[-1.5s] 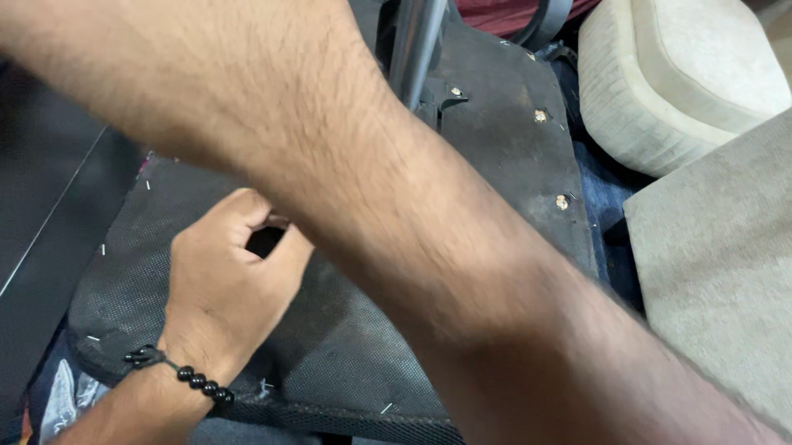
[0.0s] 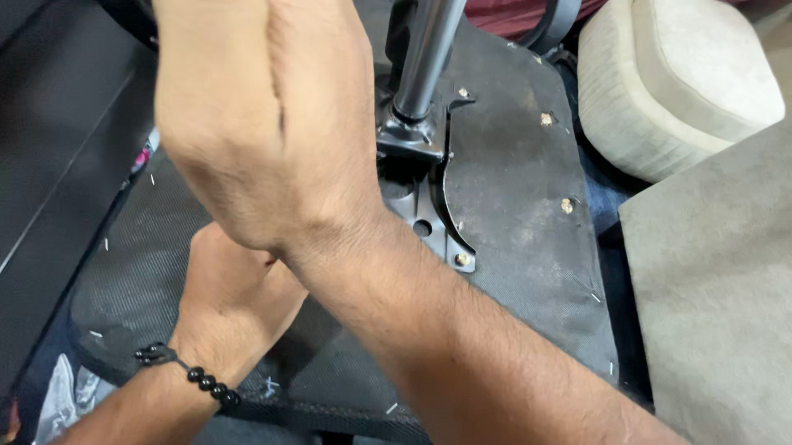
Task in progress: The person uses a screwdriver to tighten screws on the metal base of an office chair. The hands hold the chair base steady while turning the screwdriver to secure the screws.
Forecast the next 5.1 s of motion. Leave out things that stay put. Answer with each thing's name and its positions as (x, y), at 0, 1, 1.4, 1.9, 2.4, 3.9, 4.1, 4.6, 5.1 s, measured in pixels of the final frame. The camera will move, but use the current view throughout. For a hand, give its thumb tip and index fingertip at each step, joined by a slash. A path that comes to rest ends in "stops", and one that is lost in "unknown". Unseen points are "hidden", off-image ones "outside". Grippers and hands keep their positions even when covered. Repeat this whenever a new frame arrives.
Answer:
black and red screwdriver: hidden (312, 104) (322, 113) (338, 144) (441, 223) (369, 331) (397, 323) (373, 336) (383, 327)
left hand: (317, 233)/(301, 245) (316, 201)/(309, 187) (322, 207)/(314, 195) (321, 224)/(309, 218) (320, 223)/(320, 202) (334, 221)/(329, 174) (336, 225)/(347, 196) (338, 231)/(344, 214) (337, 235)/(340, 212)
right hand: (187, 9)/(185, 86) (249, 47)/(297, 28) (277, 23)/outside (209, 137)/(304, 206) (489, 200)/(443, 191) (367, 302)/(357, 341) (411, 296)/(366, 315) (362, 290)/(354, 342) (381, 271)/(360, 318)

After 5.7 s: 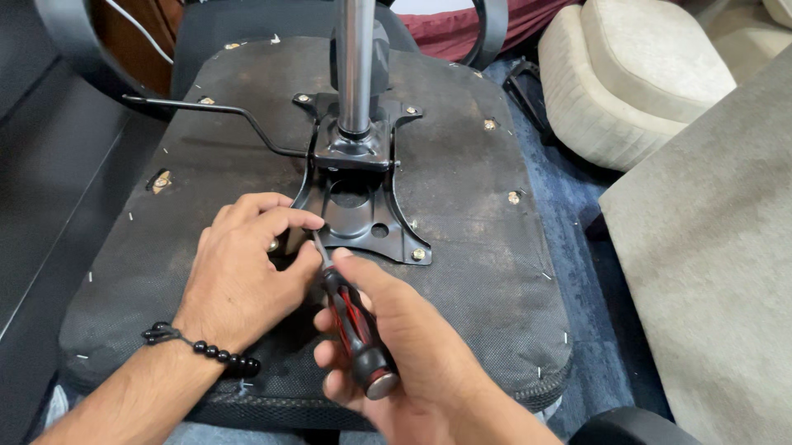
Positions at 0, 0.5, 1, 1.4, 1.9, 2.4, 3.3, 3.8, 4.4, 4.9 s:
black and red screwdriver: (346, 311) (321, 312) (340, 305) (345, 314) (352, 307) (357, 301) (345, 299) (344, 297) (348, 293) (333, 316)
left hand: (311, 248)/(312, 224) (324, 252)/(322, 226) (320, 260)/(324, 226) (323, 254)/(321, 227) (327, 255)/(323, 230) (326, 255)/(322, 228) stops
right hand: (347, 272)/(332, 309) (331, 274)/(302, 298) (336, 252)/(312, 272) (333, 262)/(316, 299) (340, 279)/(320, 291) (353, 273)/(327, 291) (311, 304)/(323, 313) (313, 304)/(334, 286) (329, 296)/(347, 287) (300, 298)/(322, 336)

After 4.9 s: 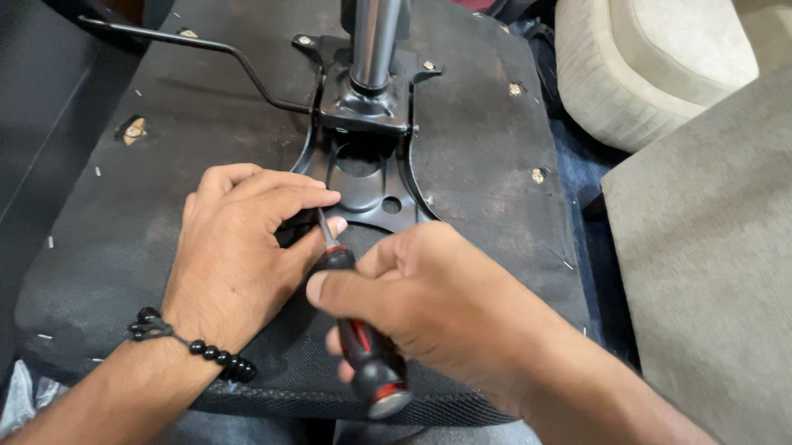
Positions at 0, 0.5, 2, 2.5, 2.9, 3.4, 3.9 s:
black and red screwdriver: (353, 309) (348, 308) (611, 231) (623, 188) (598, 171) (497, 134) (500, 135)
left hand: (332, 232)/(331, 200) (336, 232)/(330, 199) (439, 261)/(431, 235) (442, 256)/(436, 232) (441, 254)/(441, 230) (471, 223)/(454, 199) (475, 227)/(455, 221)
right hand: (317, 287)/(338, 330) (330, 240)/(311, 285) (622, 239)/(667, 203) (648, 176)/(703, 128) (611, 156)/(662, 106) (488, 109)/(537, 103) (452, 149)/(479, 148)

